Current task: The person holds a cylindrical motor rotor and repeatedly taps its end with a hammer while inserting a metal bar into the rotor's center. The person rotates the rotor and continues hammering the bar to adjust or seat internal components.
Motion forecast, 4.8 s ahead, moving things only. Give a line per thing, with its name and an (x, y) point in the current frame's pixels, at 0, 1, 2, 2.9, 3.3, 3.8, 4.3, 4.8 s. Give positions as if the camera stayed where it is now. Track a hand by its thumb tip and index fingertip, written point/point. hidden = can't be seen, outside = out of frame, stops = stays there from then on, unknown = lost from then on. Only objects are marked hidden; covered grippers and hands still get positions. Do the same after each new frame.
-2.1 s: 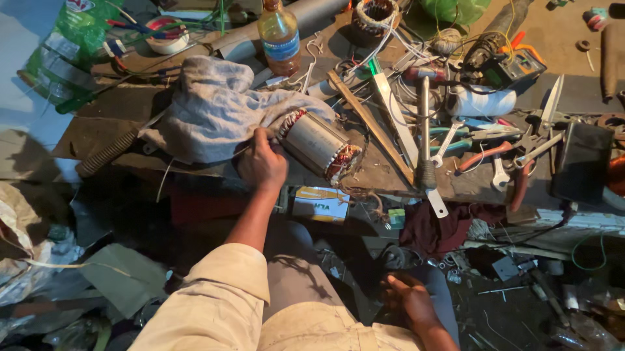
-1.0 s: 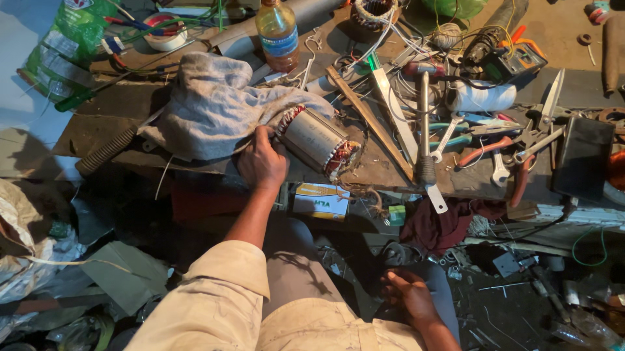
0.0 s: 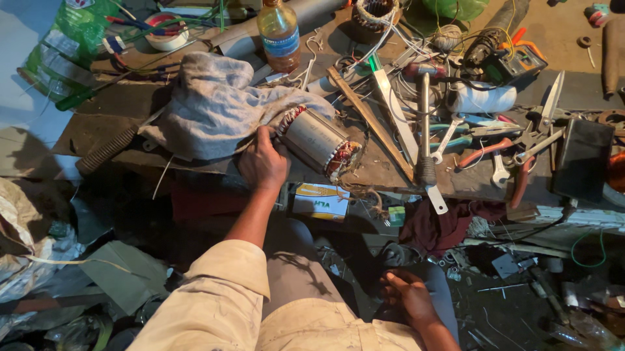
cylindrical motor rotor with copper windings: (317, 141) (317, 141) (317, 141) (317, 141) (317, 141) (316, 134) (331, 144) (334, 140)
left hand: (277, 137)/(272, 130) (277, 138)/(272, 133) (278, 141)/(271, 133) (283, 142)/(275, 134) (277, 136)/(272, 133) (293, 166)/(295, 168) (314, 149)/(329, 155) (355, 155)/(338, 118)
right hand: (390, 275)/(386, 273) (390, 275)/(387, 273) (391, 276)/(388, 274) (397, 255)/(396, 249) (392, 240)/(388, 226) (315, 159)/(342, 112) (327, 177)/(347, 133) (359, 191)/(382, 125)

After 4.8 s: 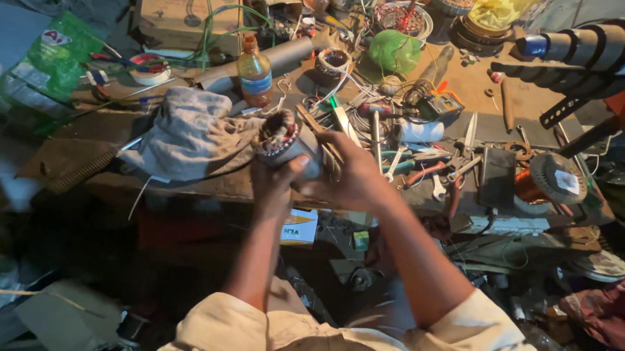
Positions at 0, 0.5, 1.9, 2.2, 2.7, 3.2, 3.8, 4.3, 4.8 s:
cylindrical motor rotor with copper windings: (287, 148) (296, 173) (303, 173) (301, 172) (310, 174) (327, 182) (325, 179) (334, 188) (345, 189)
red-tipped mallet hammer: (376, 138) (374, 132) (371, 155) (435, 147) (413, 165) (463, 97) (530, 73) (389, 154) (466, 88)
left hand: (304, 160)/(290, 134) (320, 197)/(273, 143) (328, 199)/(285, 149) (326, 199)/(282, 147) (333, 199)/(289, 147) (349, 210)/(300, 151) (349, 210)/(305, 152) (354, 215)/(315, 152) (362, 221)/(330, 161)
right hand: (309, 190)/(323, 139) (374, 155)/(381, 154) (390, 185)/(385, 164) (447, 188)/(443, 173) (438, 200)/(428, 185) (484, 162)/(472, 140) (478, 186)/(468, 169) (459, 173)/(447, 131) (461, 189)/(451, 159)

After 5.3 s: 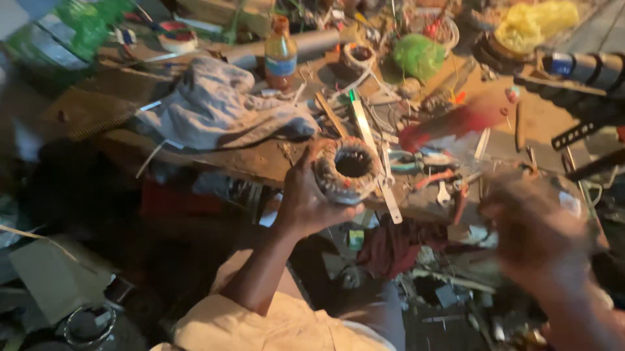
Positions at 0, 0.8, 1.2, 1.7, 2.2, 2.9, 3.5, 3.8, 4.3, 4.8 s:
cylindrical motor rotor with copper windings: (347, 172) (354, 176) (344, 175) (361, 172) (362, 182) (358, 180) (362, 178) (357, 175) (358, 176) (354, 185)
red-tipped mallet hammer: (467, 151) (429, 159) (424, 189) (453, 180) (451, 153) (497, 100) (489, 103) (521, 132) (497, 168) (410, 201)
left hand: (358, 203)/(334, 141) (364, 209)/(342, 146) (360, 204)/(339, 143) (370, 207)/(345, 144) (367, 217)/(352, 153) (366, 216)/(352, 149) (367, 214)/(355, 152) (361, 213)/(346, 145) (367, 210)/(347, 146) (370, 217)/(356, 148)
right hand: (516, 202)/(513, 187) (477, 209)/(476, 162) (480, 229)/(462, 193) (464, 258)/(444, 214) (473, 214)/(473, 177) (481, 203)/(482, 165) (465, 201)/(457, 157) (491, 207)/(493, 179) (475, 248)/(464, 218) (469, 252)/(454, 220)

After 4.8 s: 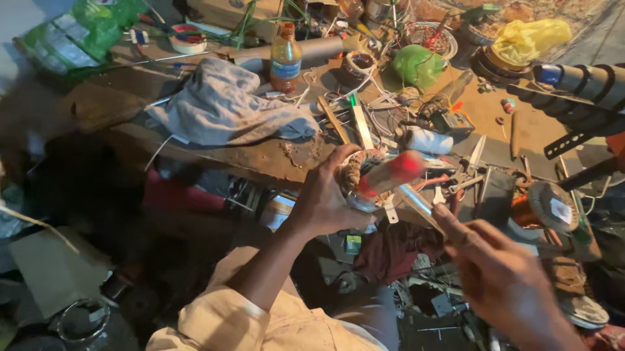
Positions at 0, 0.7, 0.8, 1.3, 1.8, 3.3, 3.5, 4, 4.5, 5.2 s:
cylindrical motor rotor with copper windings: (359, 181) (369, 184) (374, 181) (369, 186) (367, 182) (372, 188) (367, 182) (364, 181) (356, 178) (363, 180)
red-tipped mallet hammer: (413, 199) (455, 133) (490, 121) (495, 126) (444, 186) (415, 165) (463, 153) (489, 129) (440, 187) (489, 199)
right hand: (470, 250)/(456, 218) (478, 194)/(476, 153) (469, 207)/(461, 187) (496, 195)/(498, 150) (494, 245)/(491, 214) (465, 221)/(448, 175) (476, 210)/(485, 170) (495, 195)/(503, 159) (481, 237)/(476, 213) (484, 242)/(490, 206)

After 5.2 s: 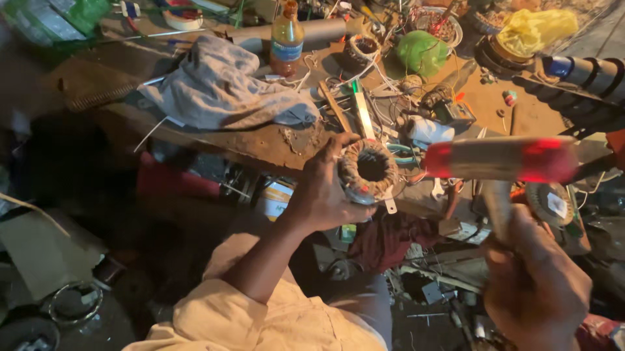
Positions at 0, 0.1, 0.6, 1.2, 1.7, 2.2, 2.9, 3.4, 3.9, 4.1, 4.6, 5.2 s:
cylindrical motor rotor with copper windings: (367, 172) (365, 174) (372, 179) (367, 173) (364, 170) (361, 177) (355, 173) (328, 153) (322, 153) (321, 152) (306, 138) (309, 141)
red-tipped mallet hammer: (497, 193) (422, 193) (489, 136) (521, 131) (480, 189) (420, 191) (453, 169) (446, 228) (436, 235) (432, 237) (420, 252) (386, 227)
left hand: (372, 207)/(356, 141) (374, 207)/(360, 140) (372, 215)/(356, 128) (369, 215)/(349, 125) (369, 208)/(342, 118) (366, 208)/(345, 122) (362, 208)/(334, 120) (313, 147)/(315, 115) (295, 129)/(311, 124) (290, 123)/(324, 132) (316, 115)/(281, 108) (318, 116)/(300, 86)
right hand: (490, 236)/(499, 200) (466, 241)/(459, 198) (476, 197)/(481, 161) (494, 218)/(484, 200) (493, 238)/(501, 205) (460, 241)/(455, 201) (465, 223)/(476, 187) (443, 271)/(455, 240) (439, 279)/(450, 249) (436, 281)/(448, 252) (425, 293)/(436, 266) (393, 262)/(397, 237)

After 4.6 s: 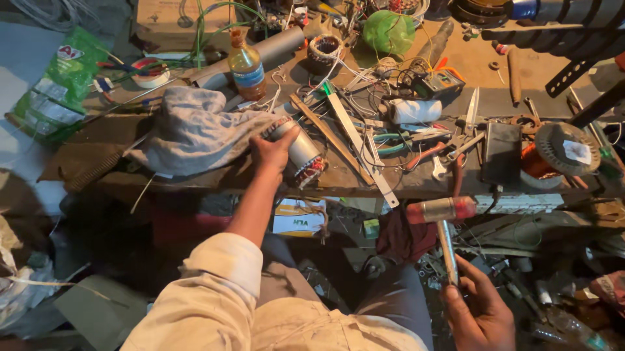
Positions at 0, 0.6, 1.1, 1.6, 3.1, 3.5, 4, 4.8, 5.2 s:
cylindrical motor rotor with copper windings: (296, 151) (300, 153) (295, 149) (280, 156) (285, 139) (278, 140) stops
red-tipped mallet hammer: (445, 239) (402, 220) (386, 184) (371, 139) (383, 151) stops
grey cloth rag: (197, 133) (197, 133) (197, 133) (197, 133) (197, 133) (197, 133) (197, 133) (206, 120) (164, 96)
left hand: (298, 128)/(264, 129) (302, 127)/(276, 102) (286, 113)/(269, 97) (264, 138)/(279, 118) (277, 176)/(262, 130) (272, 173)/(259, 155) (274, 179)/(255, 152) (186, 97)/(185, 98) (214, 124)/(201, 107)
right hand: (450, 291)/(457, 258) (408, 263)/(408, 235) (395, 217)/(394, 193) (382, 167)/(382, 143) (343, 261)/(344, 240) (291, 195)/(287, 180) (286, 197)/(287, 187) (292, 191)/(291, 183) (291, 196)/(292, 188)

